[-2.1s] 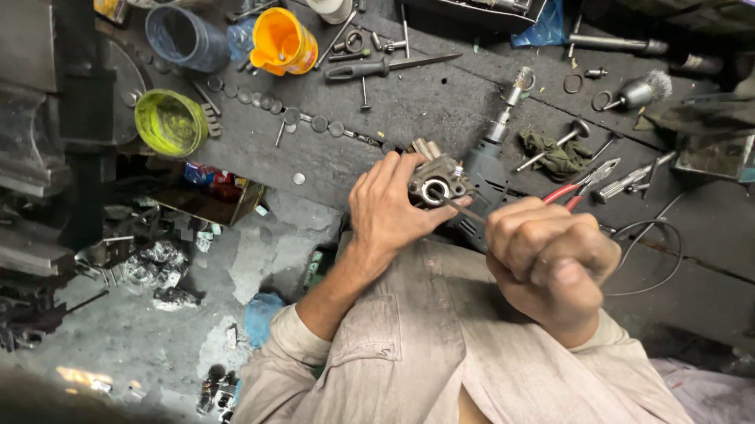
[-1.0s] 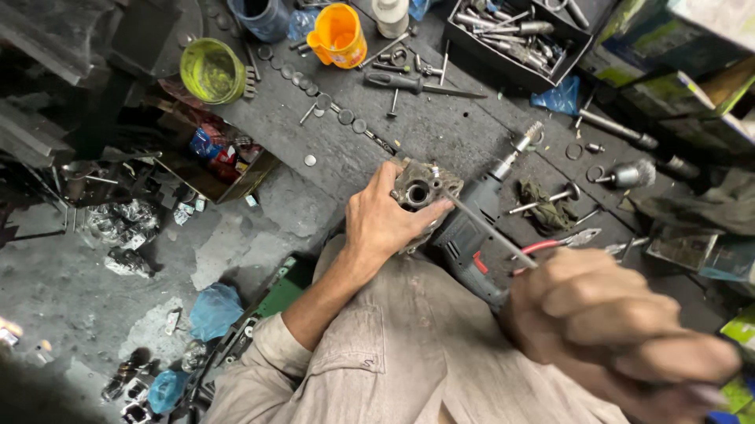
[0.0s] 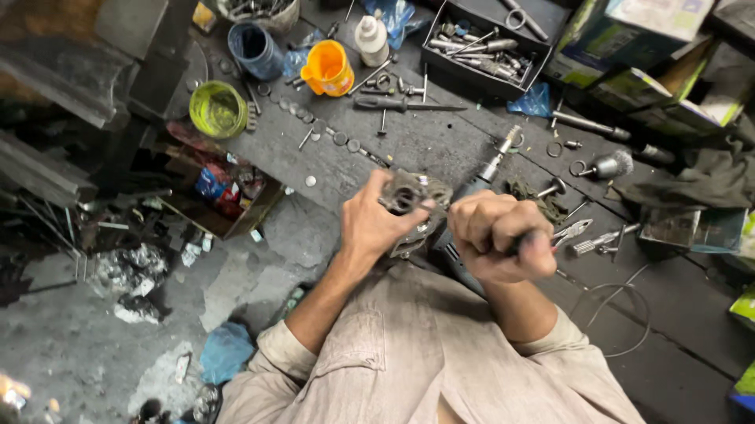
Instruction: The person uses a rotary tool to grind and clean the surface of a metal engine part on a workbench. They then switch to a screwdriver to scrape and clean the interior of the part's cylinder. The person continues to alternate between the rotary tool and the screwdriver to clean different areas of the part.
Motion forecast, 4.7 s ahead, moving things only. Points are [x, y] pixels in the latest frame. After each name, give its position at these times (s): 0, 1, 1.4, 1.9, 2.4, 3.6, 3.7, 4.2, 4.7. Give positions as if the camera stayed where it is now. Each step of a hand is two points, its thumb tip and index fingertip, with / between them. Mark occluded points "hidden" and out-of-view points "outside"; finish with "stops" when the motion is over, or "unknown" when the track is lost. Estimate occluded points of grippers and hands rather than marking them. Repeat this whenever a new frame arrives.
finned metal engine cylinder head: [412, 207] [412, 209] [427, 197] [404, 182] [411, 194] [401, 187] [401, 188] [393, 191] [388, 197]
long green-handled screwdriver: [462, 217] [454, 233] [453, 234] [459, 203] [441, 206] [426, 207] [430, 211] [420, 215] [429, 195]
left hand: [427, 206]/[391, 184] [435, 226]/[413, 187] [428, 223]/[427, 164] [399, 192]/[402, 148] [410, 215]/[416, 170] [406, 216]/[403, 165] [403, 217]/[401, 167] [388, 226]/[393, 172] [378, 228]/[388, 178]
right hand: [563, 238]/[525, 246] [501, 263]/[477, 259] [498, 306]/[478, 281] [519, 249]/[495, 243] [509, 237]/[485, 234] [471, 245]/[463, 248] [482, 236]/[468, 242] [474, 242]/[475, 236] [522, 198]/[496, 216]

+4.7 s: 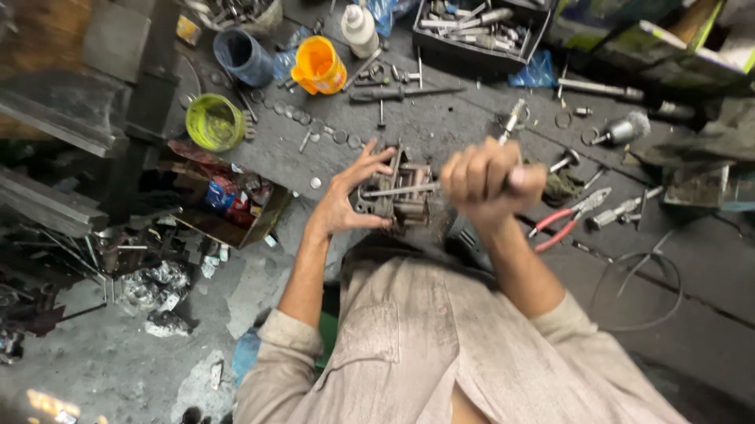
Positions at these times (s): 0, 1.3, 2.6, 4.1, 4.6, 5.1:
finned metal engine cylinder head: [395, 191] [402, 173] [423, 172] [409, 177] [420, 187] [438, 211]
long green-handled screwdriver: [436, 186] [434, 191] [467, 164] [467, 158] [441, 179] [573, 224]
left hand: [388, 223]/[393, 172] [377, 196]/[402, 138] [437, 179]/[400, 144] [405, 184]/[382, 159] [425, 194]/[402, 158] [439, 218]/[424, 174]
right hand: [535, 178]/[510, 200] [453, 225]/[456, 225] [577, 198]/[524, 191] [565, 185]/[520, 184] [525, 203]/[515, 214] [659, 303]/[612, 289]

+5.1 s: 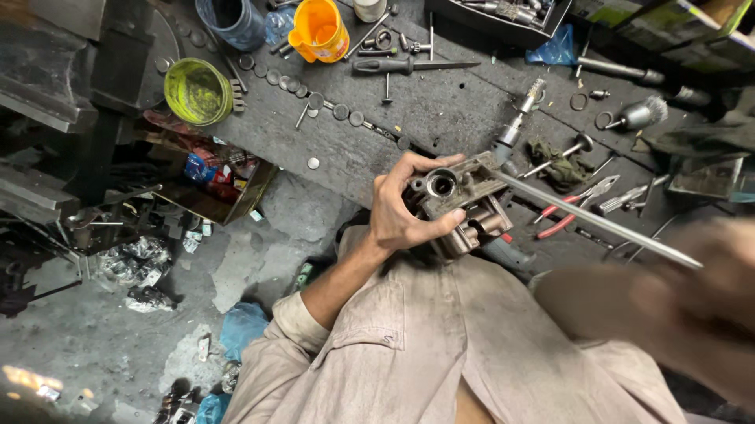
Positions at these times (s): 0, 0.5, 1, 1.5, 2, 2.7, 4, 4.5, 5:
finned metal engine cylinder head: [458, 204] [461, 210] [466, 224] [466, 225] [452, 211] [450, 198] [424, 146] stops
long green-handled screwdriver: [637, 239] [534, 214] [629, 267] [571, 250] [550, 219] [533, 207] [479, 143] [457, 143] [482, 155]
left hand: [459, 212]/[443, 163] [456, 219]/[444, 170] [450, 229]/[451, 180] [443, 225]/[455, 178] [445, 210]/[450, 163] [456, 200]/[449, 156] [432, 158]/[372, 96] [435, 161]/[397, 97] [438, 153]/[399, 107]
right hand: [751, 342]/[676, 311] [680, 288]/[615, 277] outside/[683, 332] outside/[685, 337] outside/[682, 296] [660, 220]/[591, 229] [602, 141]/[522, 152] [528, 130]/[497, 149] [557, 177]/[538, 179]

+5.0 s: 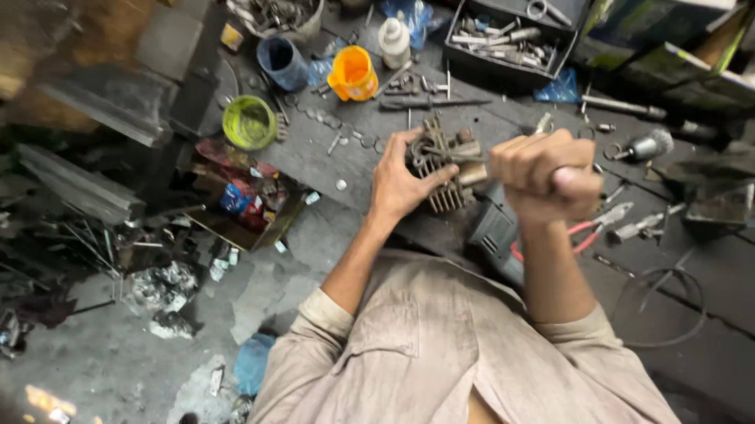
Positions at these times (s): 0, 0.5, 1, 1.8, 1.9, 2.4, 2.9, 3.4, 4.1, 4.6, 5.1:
finned metal engine cylinder head: [444, 165] [442, 160] [445, 159] [450, 154] [455, 157] [445, 146] [444, 157] [447, 154] [444, 154] [442, 153] [435, 159]
long green-handled screwdriver: [490, 161] [456, 142] [481, 149] [501, 162] [485, 177] [445, 159] [460, 157] [488, 141] [527, 113] [468, 133] [501, 120]
left hand: [453, 172]/[419, 133] [458, 166]/[419, 128] [456, 170]/[417, 129] [461, 171]/[420, 132] [471, 173]/[426, 138] [460, 159]/[416, 136] [457, 171]/[414, 145] [461, 165]/[418, 137] [458, 171]/[419, 135] [457, 171]/[418, 134] [450, 180]/[415, 138]
right hand: [553, 175]/[541, 184] [503, 127]/[494, 158] [539, 148]/[527, 174] [568, 197]/[556, 206] [545, 214]/[528, 218] [465, 185]/[464, 196] [484, 169]/[491, 191] [561, 145]/[548, 167] [657, 116]/[606, 127] [593, 106]/[575, 135] [585, 98]/[579, 127]

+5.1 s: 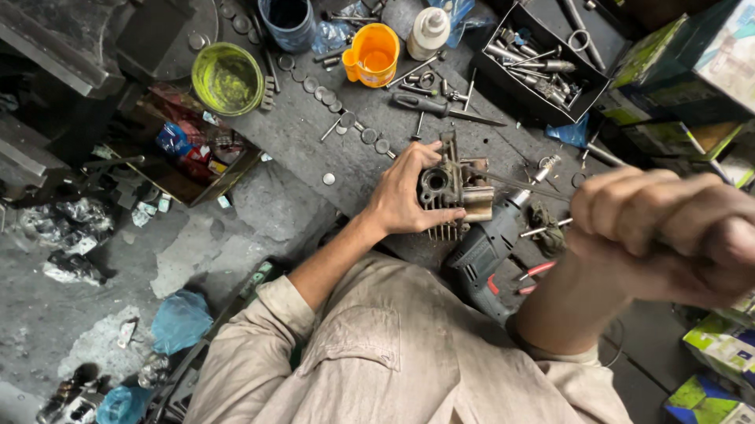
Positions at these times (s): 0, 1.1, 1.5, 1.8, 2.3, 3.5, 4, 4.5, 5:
finned metal engine cylinder head: [451, 188] [434, 213] [451, 225] [463, 231] [458, 226] [437, 228] [443, 231] [432, 226] [449, 233]
long green-handled screwdriver: [564, 198] [509, 189] [550, 223] [538, 271] [542, 299] [540, 284] [526, 281] [497, 286] [550, 273]
left hand: [461, 214]/[434, 160] [451, 210]/[447, 166] [465, 242]/[454, 199] [451, 272]/[484, 193] [459, 259]/[453, 202] [444, 248]/[419, 201] [446, 256]/[425, 206] [441, 253]/[425, 201] [457, 243]/[424, 216]
right hand: [678, 221]/[650, 238] [491, 182]/[476, 199] [563, 235]/[551, 206] [599, 294]/[560, 262] [642, 353]/[568, 324] [604, 306]/[544, 283] [630, 348]/[551, 308] [532, 305]/[503, 303] [661, 337]/[620, 303]

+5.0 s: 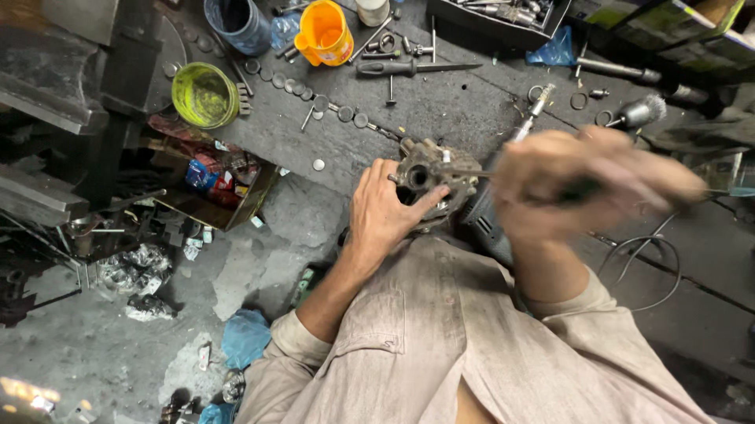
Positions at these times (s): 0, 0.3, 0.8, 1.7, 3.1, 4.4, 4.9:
finned metal engine cylinder head: [434, 183] [437, 183] [439, 182] [451, 185] [439, 186] stops
long green-handled screwdriver: [495, 175] [476, 185] [548, 206] [529, 197] [515, 195] [521, 194] [484, 178]
left hand: [443, 191]/[406, 173] [452, 187]/[411, 172] [454, 183]/[410, 171] [468, 195]/[429, 165] [445, 187]/[421, 148] [442, 178]/[410, 152] [449, 181]/[416, 152]
right hand: [616, 206]/[573, 186] [621, 227]/[569, 218] [651, 253]/[591, 256] [549, 212]/[559, 238] [520, 211]/[532, 214] [606, 227]/[543, 217] [539, 165]/[498, 164]

